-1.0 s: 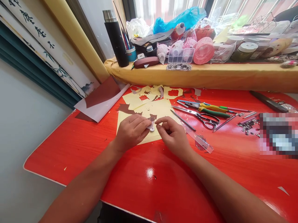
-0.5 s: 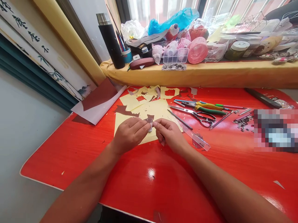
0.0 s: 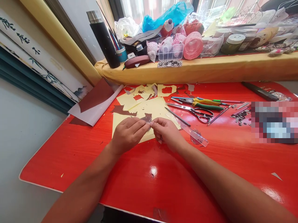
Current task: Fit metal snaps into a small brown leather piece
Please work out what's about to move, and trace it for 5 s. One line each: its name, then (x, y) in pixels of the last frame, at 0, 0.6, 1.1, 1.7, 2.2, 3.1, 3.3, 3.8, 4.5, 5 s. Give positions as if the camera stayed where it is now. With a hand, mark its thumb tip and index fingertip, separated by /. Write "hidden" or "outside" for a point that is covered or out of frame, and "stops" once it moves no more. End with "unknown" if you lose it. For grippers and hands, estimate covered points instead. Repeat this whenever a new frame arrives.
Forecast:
left hand: (146, 126)/(151, 126) (147, 125)/(151, 126) (144, 122)/(145, 123) (147, 122)/(147, 123) (148, 123)/(147, 125) (146, 127)/(151, 127) (146, 128)/(151, 128) (149, 127)/(151, 125) (153, 121)/(149, 127) (151, 124)/(146, 127)
right hand: (149, 122)/(153, 128) (149, 122)/(154, 127) (151, 124)/(153, 127) (151, 120)/(151, 121) (150, 121)/(151, 125) (149, 122)/(153, 128) (149, 123)/(154, 128) (151, 120)/(156, 126) (152, 119)/(156, 124) (149, 123)/(153, 127)

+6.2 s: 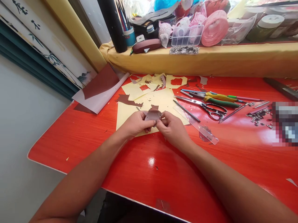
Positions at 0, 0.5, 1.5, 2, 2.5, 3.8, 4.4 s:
small brown leather piece: (153, 116) (152, 119) (153, 116) (151, 115) (150, 115) (147, 117) (149, 117)
right hand: (157, 122)/(160, 123) (156, 125)/(160, 126) (154, 120)/(156, 122) (167, 123)/(168, 128) (259, 126)/(252, 127) (251, 116)/(249, 116) (249, 117)/(246, 117)

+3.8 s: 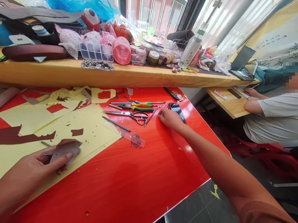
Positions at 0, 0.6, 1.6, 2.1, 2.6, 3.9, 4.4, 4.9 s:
small brown leather piece: (66, 151) (66, 152) (67, 153) (66, 149) (65, 152) (70, 153) (70, 154) (73, 154)
left hand: (72, 151)/(67, 155) (72, 151)/(68, 154) (76, 152)/(71, 154) (75, 153)/(73, 152) (74, 156)/(75, 153) (78, 155)/(82, 151) (78, 157)/(83, 157) (80, 157)/(85, 148)
right hand: (160, 115)/(160, 115) (159, 117)/(159, 117) (156, 122)/(156, 122) (151, 128)/(152, 131) (66, 165)/(77, 163) (71, 156)/(84, 155) (74, 159)/(85, 156) (73, 160)/(83, 157)

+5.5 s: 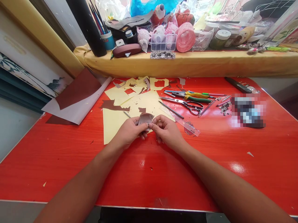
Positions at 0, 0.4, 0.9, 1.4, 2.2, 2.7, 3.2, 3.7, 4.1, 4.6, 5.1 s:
right hand: (148, 123)/(153, 126) (150, 123)/(153, 125) (150, 127)/(148, 127) (150, 126)/(152, 127) (151, 125)/(154, 128) (152, 125)/(155, 128) (152, 124)/(155, 126) (151, 123)/(154, 127) (152, 124)/(155, 127) (152, 124)/(154, 128) (154, 127)/(156, 128)

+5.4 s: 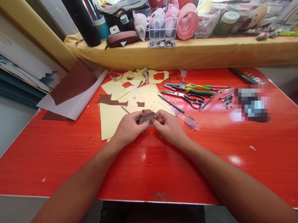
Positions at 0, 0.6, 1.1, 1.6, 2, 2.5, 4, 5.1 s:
small brown leather piece: (147, 117) (148, 118) (147, 118) (147, 117) (149, 116) (148, 116) (146, 120) (153, 113)
left hand: (149, 122)/(149, 123) (149, 123)/(152, 118) (150, 123)/(152, 118) (152, 121)/(151, 120) (154, 120)/(154, 117) (149, 112)/(149, 112) (141, 118)/(145, 118) (150, 121)/(152, 114)
right hand: (155, 123)/(156, 123) (155, 123)/(157, 123) (155, 124)/(157, 123) (154, 121)/(157, 121) (153, 119)/(158, 120) (151, 120)/(151, 122) (152, 116)/(150, 117) (159, 109)/(159, 116)

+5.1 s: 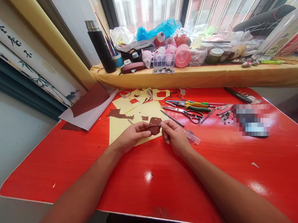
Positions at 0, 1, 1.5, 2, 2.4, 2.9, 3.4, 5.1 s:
small brown leather piece: (155, 126) (152, 137) (151, 138) (148, 135) (149, 136) (148, 132) stops
left hand: (152, 132)/(154, 127) (153, 135)/(152, 138) (152, 135)/(151, 140) (151, 131)/(150, 135) (152, 132)/(152, 135) (155, 135)/(153, 134) (157, 133)/(152, 133) (154, 131)/(149, 132)
right hand: (160, 122)/(160, 129) (152, 130)/(153, 134) (152, 130)/(154, 134) (150, 133)/(152, 137) (151, 133)/(152, 137) (152, 131)/(153, 134) (157, 127)/(157, 130) (230, 121)/(228, 121)

